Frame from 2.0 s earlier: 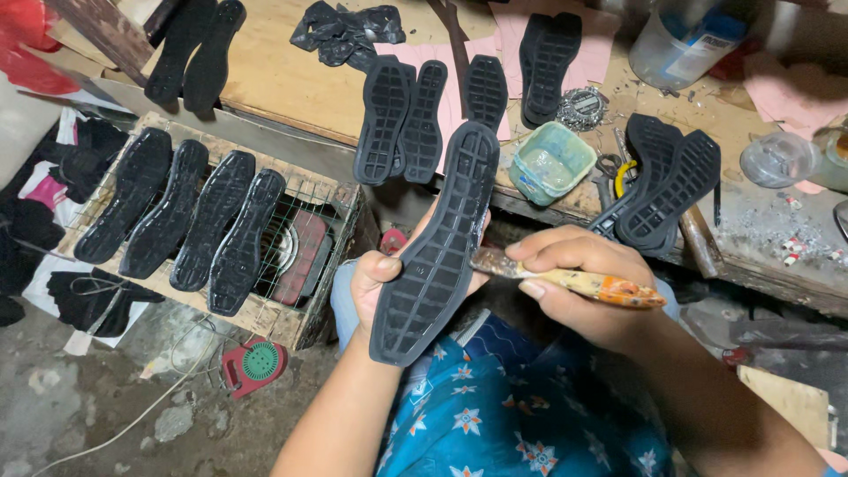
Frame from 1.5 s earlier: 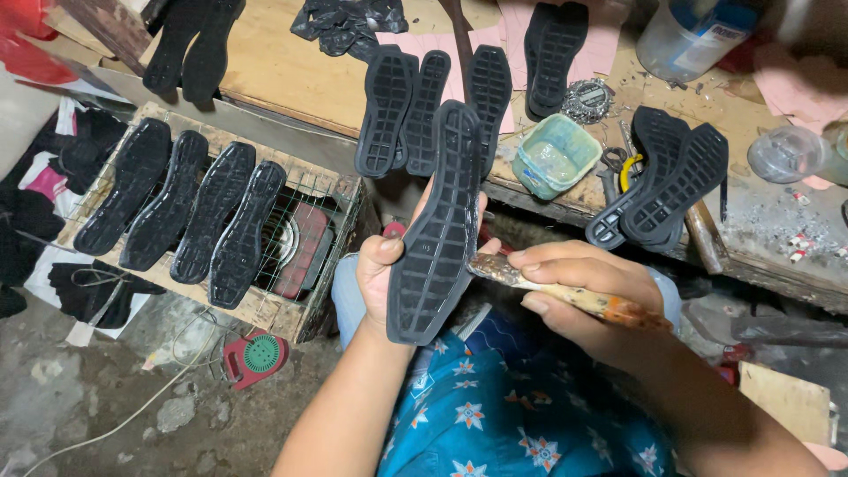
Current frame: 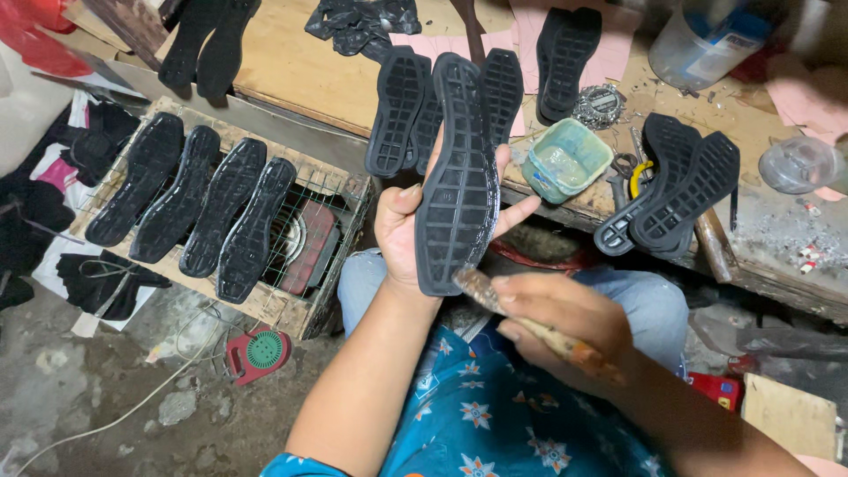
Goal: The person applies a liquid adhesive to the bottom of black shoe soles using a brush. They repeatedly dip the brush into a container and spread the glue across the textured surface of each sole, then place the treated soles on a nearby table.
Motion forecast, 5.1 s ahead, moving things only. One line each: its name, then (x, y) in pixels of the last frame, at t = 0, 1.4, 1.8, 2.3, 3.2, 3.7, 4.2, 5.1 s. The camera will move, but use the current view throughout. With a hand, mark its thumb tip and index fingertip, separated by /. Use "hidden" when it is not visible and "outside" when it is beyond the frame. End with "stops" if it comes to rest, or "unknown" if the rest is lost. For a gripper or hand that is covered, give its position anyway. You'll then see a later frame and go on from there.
black gridded shoe sole: (462, 175) (436, 205) (471, 198) (469, 200) (470, 191) (465, 195) (492, 225) (409, 238)
orange-handled glue brush: (537, 326) (620, 146) (609, 221) (547, 283) (544, 329) (567, 336) (529, 308) (582, 138)
left hand: (410, 190)/(456, 116) (388, 209)/(435, 148) (431, 198)/(468, 142) (437, 201)/(458, 146) (425, 193)/(467, 130) (416, 198)/(456, 130) (414, 203)/(488, 165) (299, 229)/(402, 170)
right hand: (512, 343)/(511, 309) (598, 146)/(611, 132) (588, 221)/(579, 209) (511, 286)/(508, 274) (515, 337)/(509, 319) (522, 343)/(517, 316) (496, 304)/(495, 284) (560, 145)/(587, 112)

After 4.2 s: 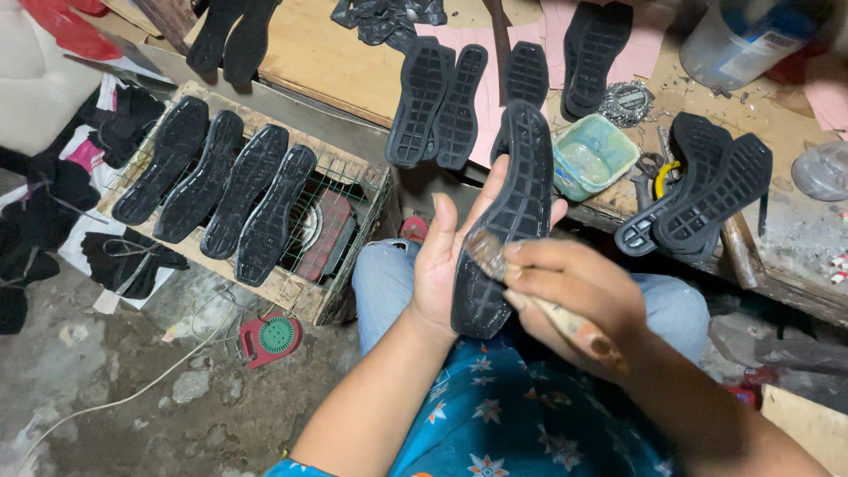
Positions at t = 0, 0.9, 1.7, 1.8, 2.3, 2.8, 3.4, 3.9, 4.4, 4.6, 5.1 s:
black gridded shoe sole: (511, 219) (428, 228) (449, 246) (466, 249) (490, 249) (490, 249) (491, 282) (478, 293) (476, 298) (473, 304) (466, 303)
orange-handled glue brush: (547, 302) (606, 136) (673, 166) (651, 188) (574, 235) (565, 283) (612, 226) (617, 222) (596, 251) (632, 227) (626, 217)
left hand: (435, 192)/(510, 158) (320, 214)/(424, 159) (364, 216)/(455, 171) (386, 218)/(471, 174) (418, 223)/(479, 175) (416, 223)/(483, 177) (411, 243)/(506, 213) (443, 261)/(498, 222) (446, 269)/(501, 229) (445, 275)/(497, 234) (444, 277)/(492, 232)
right hand: (513, 297)/(514, 276) (583, 141)/(613, 109) (642, 157)/(638, 157) (632, 180)/(617, 181) (543, 233)/(546, 222) (523, 286)/(531, 268) (572, 223)/(577, 209) (573, 223)/(581, 211) (553, 245)/(560, 228) (586, 218)/(594, 202) (587, 220)/(594, 206)

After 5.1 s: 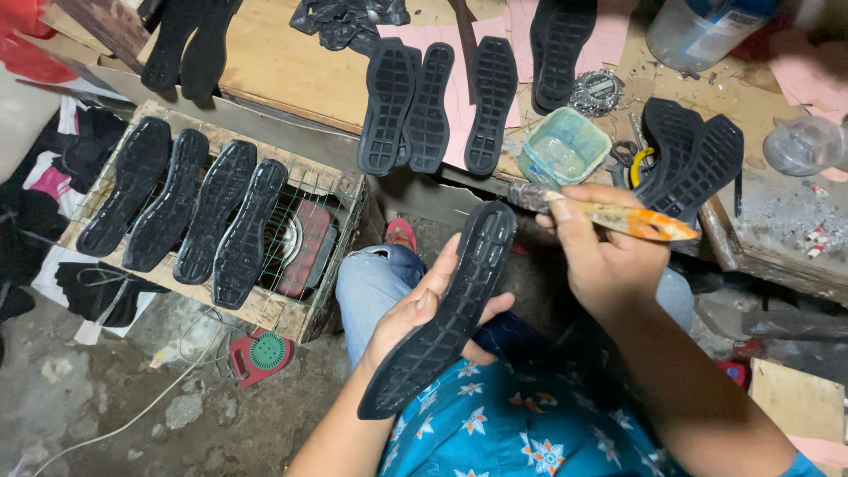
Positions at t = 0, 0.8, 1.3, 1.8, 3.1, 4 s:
black gridded shoe sole: (449, 313) (427, 308) (440, 320) (431, 308) (435, 302) (417, 283)
orange-handled glue brush: (603, 213) (601, 268) (595, 241) (622, 218) (521, 292) (575, 133)
left hand: (423, 290)/(471, 237) (394, 284)/(448, 238) (416, 293)/(474, 252) (403, 280)/(455, 240) (368, 247)/(461, 220) (349, 252)/(426, 219)
right hand: (565, 218)/(571, 203) (554, 271)/(559, 250) (558, 237)/(562, 216) (566, 227)/(568, 211) (506, 281)/(504, 266) (551, 146)/(564, 134)

